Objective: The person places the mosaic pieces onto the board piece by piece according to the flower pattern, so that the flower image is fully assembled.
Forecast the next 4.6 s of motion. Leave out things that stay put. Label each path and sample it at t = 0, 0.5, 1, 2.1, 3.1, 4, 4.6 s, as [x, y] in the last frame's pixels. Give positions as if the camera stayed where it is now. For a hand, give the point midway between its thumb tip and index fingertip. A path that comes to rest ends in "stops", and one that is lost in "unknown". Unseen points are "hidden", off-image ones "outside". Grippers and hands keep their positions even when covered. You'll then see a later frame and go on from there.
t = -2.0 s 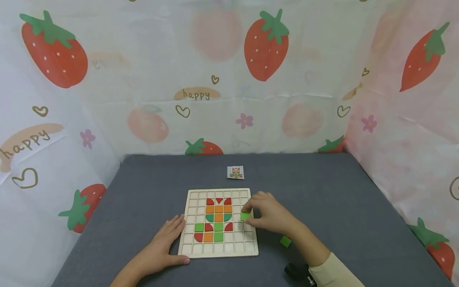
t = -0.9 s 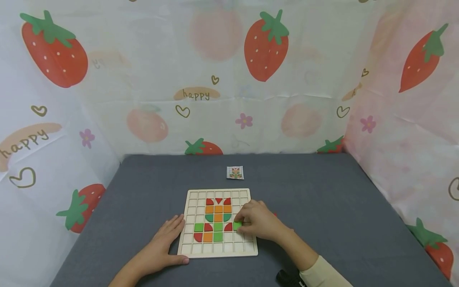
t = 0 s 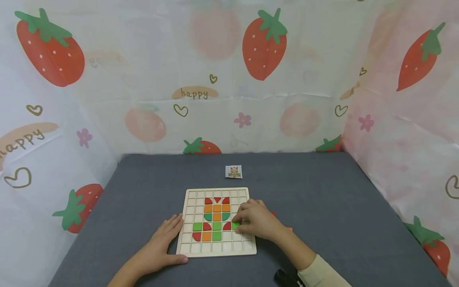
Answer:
right hand: [230, 221] [231, 222] [235, 218] [266, 207] [276, 219] [278, 226] [277, 226]

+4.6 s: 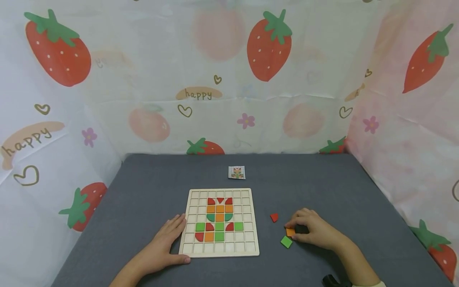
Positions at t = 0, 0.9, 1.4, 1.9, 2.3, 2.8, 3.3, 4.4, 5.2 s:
orange square mosaic tile: [290, 232] [275, 212] [258, 209] [241, 215] [236, 222] [233, 229] [231, 235] stops
right hand: [280, 227] [268, 209] [251, 206] [236, 211] [232, 217] [229, 224] [226, 229] stops

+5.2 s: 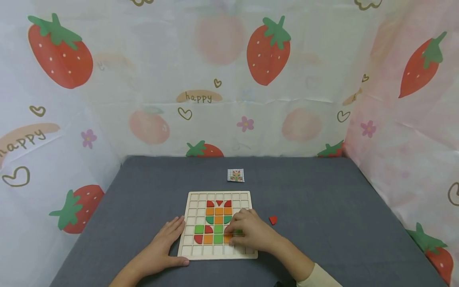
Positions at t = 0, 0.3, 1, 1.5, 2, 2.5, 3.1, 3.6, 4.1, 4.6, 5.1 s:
red quarter-circle mosaic tile: [273, 220] [273, 220] [273, 220] [273, 220] [273, 220] [273, 220] [273, 221] [272, 222] [268, 220] [257, 218] [244, 223]
right hand: [224, 233] [229, 224] [253, 210] [266, 209] [266, 213] [266, 216] [266, 217] [265, 218] [261, 216] [250, 214] [239, 219]

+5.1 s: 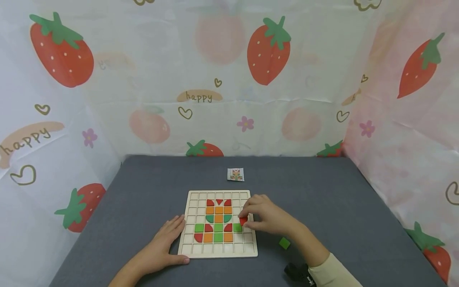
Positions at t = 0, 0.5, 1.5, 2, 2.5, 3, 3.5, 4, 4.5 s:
red quarter-circle mosaic tile: [244, 222] [239, 230] [237, 237] stops
right hand: [239, 218] [234, 225] [232, 232] [232, 233] [232, 232] [232, 232] [232, 232] [232, 231] [237, 223]

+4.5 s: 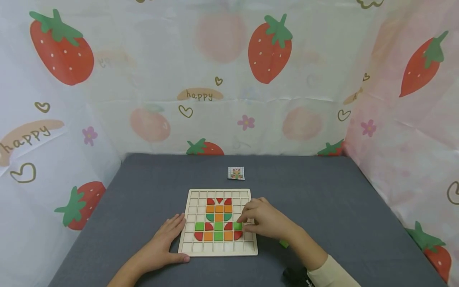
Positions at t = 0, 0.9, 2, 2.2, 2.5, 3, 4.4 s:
green square mosaic tile: [284, 243] [284, 243] [285, 242] [285, 241] [283, 241] [276, 234] [227, 229]
right hand: [237, 222] [270, 220] [275, 235] [274, 235] [273, 236] [266, 228] [223, 225]

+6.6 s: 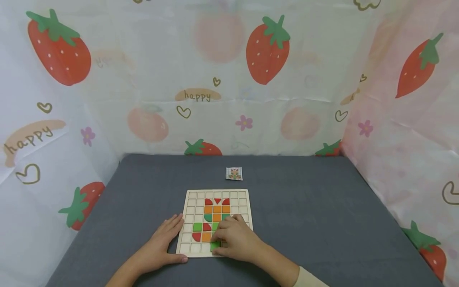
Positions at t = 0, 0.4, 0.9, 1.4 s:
right hand: [210, 242] [211, 242] [213, 237] [229, 218]

